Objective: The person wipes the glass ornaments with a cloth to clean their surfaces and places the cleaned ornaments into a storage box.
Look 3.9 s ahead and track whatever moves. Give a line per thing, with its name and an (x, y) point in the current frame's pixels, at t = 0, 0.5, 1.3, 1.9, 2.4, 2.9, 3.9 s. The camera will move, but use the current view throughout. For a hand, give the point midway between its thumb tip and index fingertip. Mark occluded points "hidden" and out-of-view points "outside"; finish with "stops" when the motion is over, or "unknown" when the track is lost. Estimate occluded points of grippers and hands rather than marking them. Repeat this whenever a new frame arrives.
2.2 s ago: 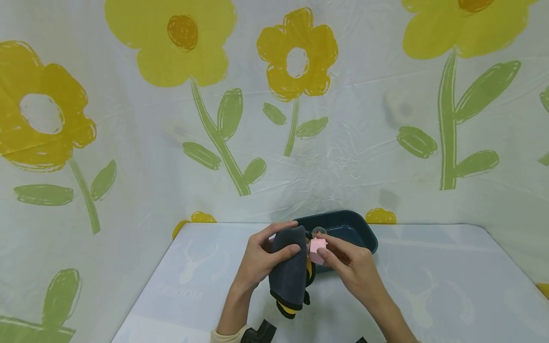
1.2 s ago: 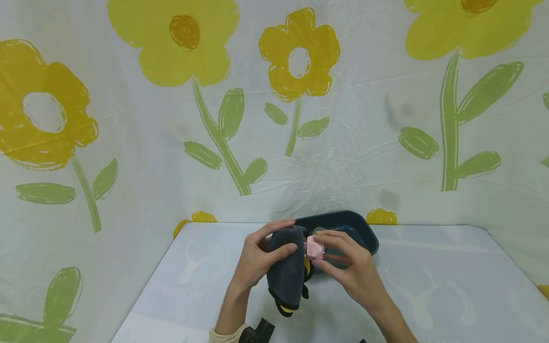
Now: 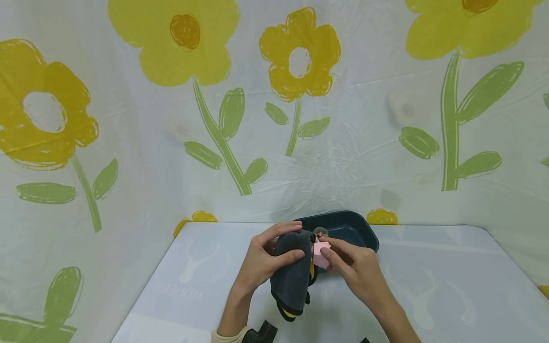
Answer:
right hand: (321, 247) (321, 247) (315, 251) (315, 256) (318, 245) (321, 247) (314, 258)

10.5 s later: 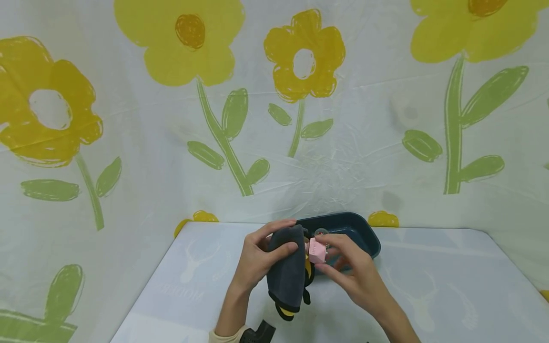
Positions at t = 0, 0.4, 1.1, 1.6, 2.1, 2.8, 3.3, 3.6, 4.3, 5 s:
glass globe ornament with pink base: (312, 250) (314, 249) (320, 249) (333, 242) (343, 242) (351, 238) (350, 240) (350, 239) (344, 239) (337, 237)
right hand: (316, 255) (317, 258) (324, 249) (339, 245) (344, 237) (347, 234) (348, 239) (349, 239) (343, 239) (338, 242)

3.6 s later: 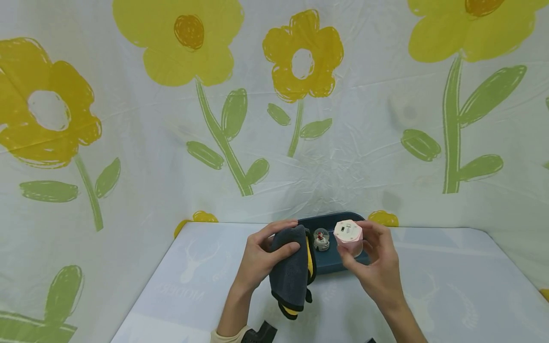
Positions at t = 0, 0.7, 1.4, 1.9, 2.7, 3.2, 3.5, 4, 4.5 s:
glass globe ornament with pink base: (349, 238) (343, 238) (336, 236) (327, 241) (321, 256) (317, 251) (316, 250) (316, 251) (322, 257)
right hand: (348, 238) (342, 238) (336, 241) (330, 245) (321, 251) (317, 254) (317, 255) (317, 254) (325, 258)

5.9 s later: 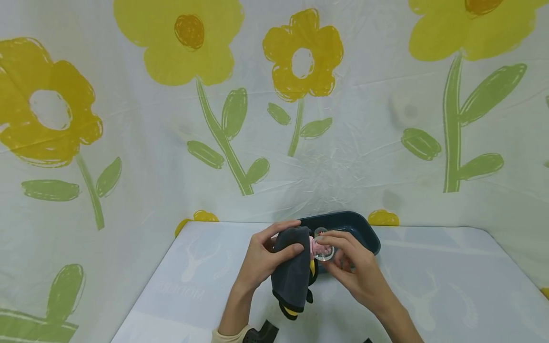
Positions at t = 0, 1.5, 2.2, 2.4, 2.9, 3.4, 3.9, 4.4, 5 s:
left hand: (298, 237) (302, 245) (306, 248) (303, 246) (302, 245) (301, 244) (301, 245) (307, 251) (304, 249)

